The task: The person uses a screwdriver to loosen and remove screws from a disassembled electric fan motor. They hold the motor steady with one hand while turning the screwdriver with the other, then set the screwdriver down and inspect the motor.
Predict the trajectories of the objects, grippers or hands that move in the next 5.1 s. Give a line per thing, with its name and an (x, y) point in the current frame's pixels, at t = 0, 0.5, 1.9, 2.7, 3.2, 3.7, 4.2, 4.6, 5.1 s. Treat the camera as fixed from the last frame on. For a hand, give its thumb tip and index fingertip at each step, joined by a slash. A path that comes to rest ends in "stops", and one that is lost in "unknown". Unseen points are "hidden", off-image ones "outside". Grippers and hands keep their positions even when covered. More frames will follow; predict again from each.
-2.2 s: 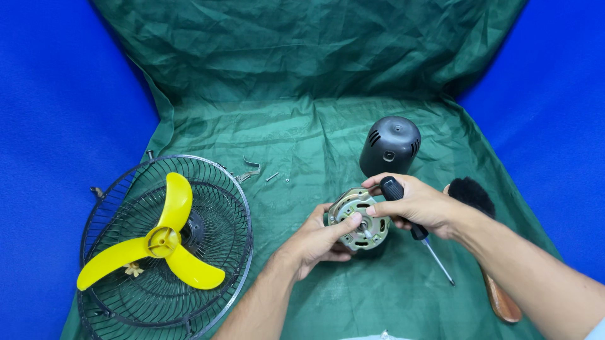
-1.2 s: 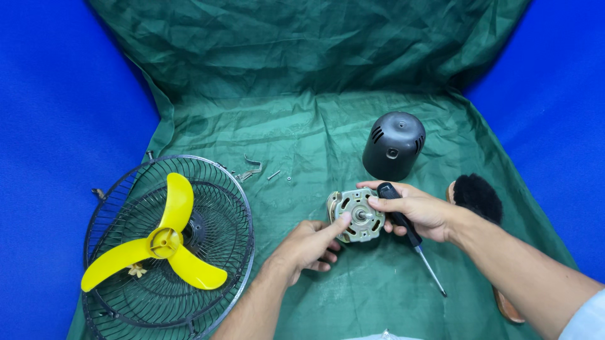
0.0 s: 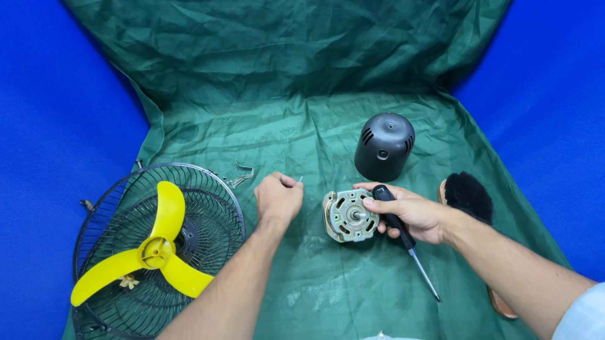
long silver screw: (301, 179) (331, 198) hidden hidden hidden hidden hidden hidden hidden
left hand: (297, 184)/(291, 185) (331, 203)/(330, 204) (280, 185)/(276, 181) (319, 202)/(325, 204) (322, 202)/(327, 206) (322, 202)/(322, 206) (322, 203)/(326, 209) (322, 208)/(326, 208) (316, 206)/(321, 207)
right hand: (364, 201)/(354, 189) (362, 203)/(352, 189) (365, 208)/(354, 190) (365, 211)/(355, 189) (365, 214)/(353, 192) (361, 214)/(350, 195) (361, 215)/(351, 195) (361, 215)/(352, 195) (355, 204)/(358, 193)

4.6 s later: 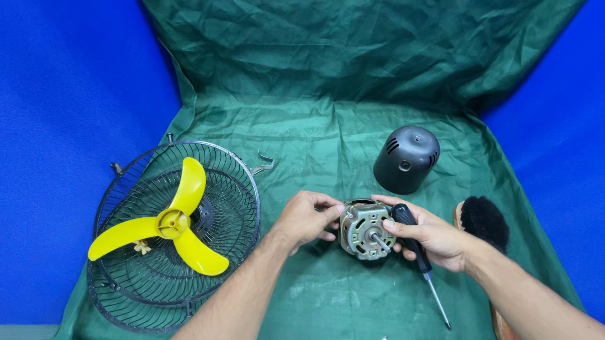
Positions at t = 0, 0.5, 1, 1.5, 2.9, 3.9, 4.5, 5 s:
metal fan motor: (367, 230) (363, 221) (361, 219) (361, 216) stops
black-handled screwdriver: (422, 261) (426, 247) (443, 139) (386, 173) (373, 163) (346, 169) (358, 172) (355, 172)
left hand: (341, 209)/(344, 209) (334, 205)/(339, 207) (332, 206)/(338, 209) (332, 205)/(336, 208) (328, 207)/(332, 210) (325, 213)/(330, 211) stops
right hand: (380, 221)/(372, 201) (375, 210)/(378, 200) (440, 113)/(448, 97) (397, 169)/(401, 144) (379, 142)/(387, 119) (334, 152)/(348, 129) (353, 154)/(361, 125) (355, 156)/(359, 141)

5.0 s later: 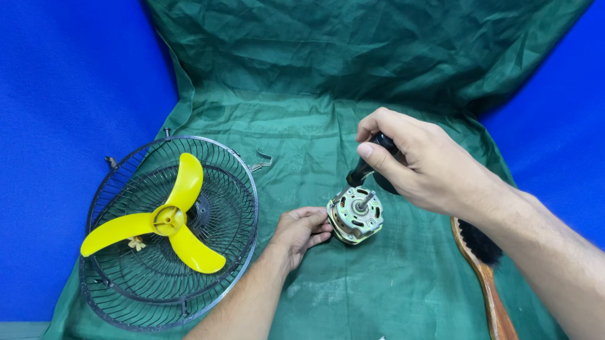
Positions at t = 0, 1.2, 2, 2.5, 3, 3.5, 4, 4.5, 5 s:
black-handled screwdriver: (362, 171) (361, 167) (351, 169) (346, 169) (346, 170) (345, 172) (344, 172) (348, 171) (343, 170)
right hand: (363, 154)/(366, 140) (358, 147)/(366, 128) (349, 156)/(353, 141) (337, 154)/(346, 136) (340, 148)/(344, 136) (338, 155)/(347, 135) (343, 153)/(340, 129) (349, 147)/(343, 115) (341, 143)/(341, 120)

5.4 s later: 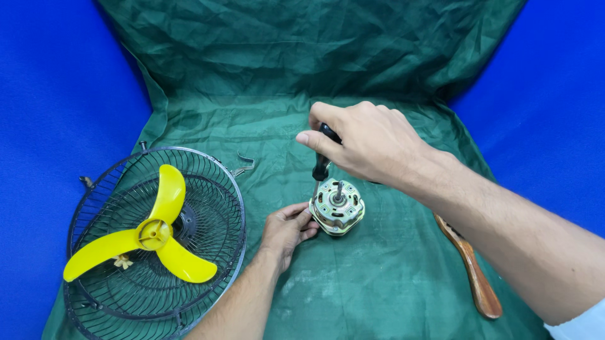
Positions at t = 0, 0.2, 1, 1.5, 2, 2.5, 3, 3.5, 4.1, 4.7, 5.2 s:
right hand: (307, 142)/(321, 128) (309, 137)/(305, 120) (310, 148)/(307, 137) (325, 155)/(311, 129) (317, 151)/(322, 131) (316, 159)/(319, 135) (313, 151)/(316, 132) (313, 151)/(317, 135) (316, 158)/(307, 143) (313, 160)/(295, 142) (308, 159)/(292, 148)

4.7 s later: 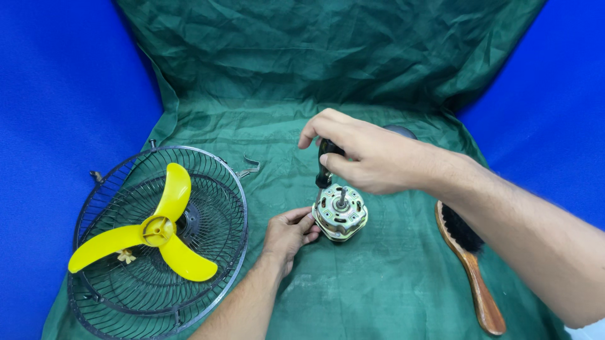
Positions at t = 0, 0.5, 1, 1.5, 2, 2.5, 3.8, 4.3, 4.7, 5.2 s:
right hand: (319, 163)/(301, 144) (314, 162)/(299, 150) (323, 156)/(307, 136) (312, 157)/(296, 139) (313, 153)/(293, 126) (312, 152)/(299, 128) (312, 148)/(298, 120) (307, 151)/(294, 111) (313, 151)/(291, 115) (313, 143)/(287, 110)

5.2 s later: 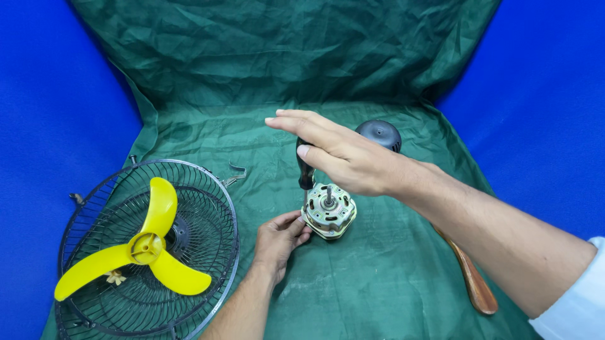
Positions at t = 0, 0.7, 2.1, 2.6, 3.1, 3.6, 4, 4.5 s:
black-handled screwdriver: (306, 174) (305, 173) (320, 170) (318, 174) (313, 177) (308, 181) (313, 183) (318, 175)
right hand: (295, 150)/(266, 119) (299, 154)/(278, 123) (317, 154)/(318, 137) (306, 165)/(317, 141) (296, 165)/(301, 151) (306, 178)/(290, 153) (301, 176)/(293, 135) (308, 165)/(321, 148)

